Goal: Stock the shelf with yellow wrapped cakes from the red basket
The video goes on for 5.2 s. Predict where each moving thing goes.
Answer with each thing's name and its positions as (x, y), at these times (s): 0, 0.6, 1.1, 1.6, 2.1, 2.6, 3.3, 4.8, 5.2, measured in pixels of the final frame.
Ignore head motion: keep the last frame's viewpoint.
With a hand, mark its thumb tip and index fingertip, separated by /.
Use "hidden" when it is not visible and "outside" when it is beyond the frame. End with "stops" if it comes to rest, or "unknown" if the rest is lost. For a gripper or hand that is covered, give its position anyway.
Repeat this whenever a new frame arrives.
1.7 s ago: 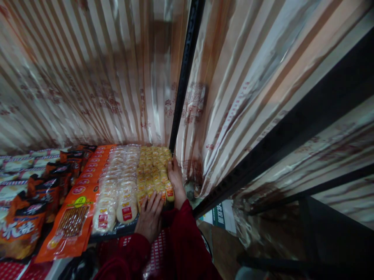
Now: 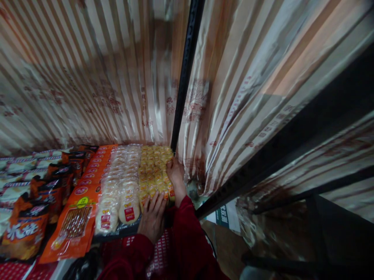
left hand: (162, 214)/(166, 199) (162, 214)/(166, 200) (162, 214)/(166, 200) (161, 215)/(166, 201) (160, 216)/(166, 201) (160, 216)/(165, 202) (161, 214)/(165, 202) (170, 166)/(166, 158) (173, 167)/(168, 159)
right hand: (171, 163)/(171, 159) (171, 163)/(171, 160) (180, 163)/(181, 159) (173, 196)/(177, 185) (176, 188)/(178, 178) (172, 189)/(177, 178) (171, 189)/(177, 178) (167, 190)/(177, 179) (168, 190)/(178, 179)

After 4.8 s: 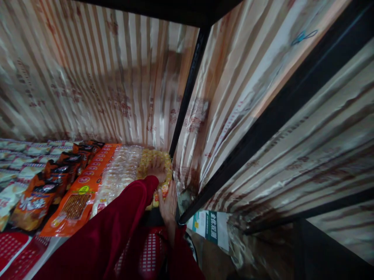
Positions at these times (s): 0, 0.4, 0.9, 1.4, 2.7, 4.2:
left hand: (166, 169)/(164, 161) (169, 170)/(166, 163) (177, 172)/(175, 170) (175, 173)/(175, 168) (146, 223)/(149, 205) (162, 208)/(166, 195)
right hand: (161, 191)/(171, 182) (161, 191)/(172, 182) (162, 191)/(172, 182) (161, 190)/(172, 181) (158, 204)/(166, 191) (168, 195)/(172, 187)

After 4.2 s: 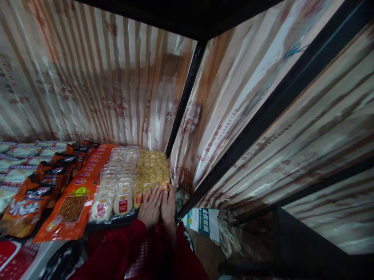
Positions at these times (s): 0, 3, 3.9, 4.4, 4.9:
left hand: (161, 206)/(164, 192) (167, 176)/(168, 172) (153, 192)/(152, 180) (130, 191)/(129, 180) (129, 187)/(126, 176)
right hand: (166, 192)/(169, 185) (163, 185)/(170, 177) (160, 186)/(168, 176) (134, 189)/(135, 178) (138, 183)/(142, 173)

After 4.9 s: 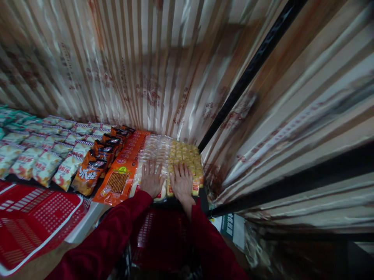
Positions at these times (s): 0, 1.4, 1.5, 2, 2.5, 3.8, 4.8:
clear pack of white rice crackers: (137, 187) hidden hidden hidden (145, 194) hidden hidden
left hand: (164, 176)/(161, 164) (156, 159)/(153, 151) (155, 156)/(153, 149) (155, 155)/(152, 147) (154, 154)/(152, 146) (170, 162)/(168, 154) (170, 156)/(168, 150)
right hand: (172, 173)/(175, 164) (160, 154)/(161, 147) (160, 152)/(162, 144) (158, 149)/(161, 142) (158, 148)/(162, 141) (174, 157)/(178, 150) (172, 159)/(177, 152)

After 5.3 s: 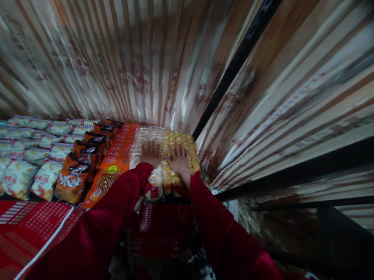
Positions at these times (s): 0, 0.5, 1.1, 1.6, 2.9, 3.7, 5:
left hand: (160, 153)/(158, 145) (153, 164)/(152, 154) (150, 172)/(147, 159) (139, 176)/(139, 164) (147, 160)/(143, 150) stops
right hand: (165, 156)/(170, 147) (164, 165)/(167, 155) (170, 173)/(173, 162) (145, 169)/(146, 160) (151, 146)/(153, 139) (148, 143)/(151, 135) (143, 138)/(146, 132)

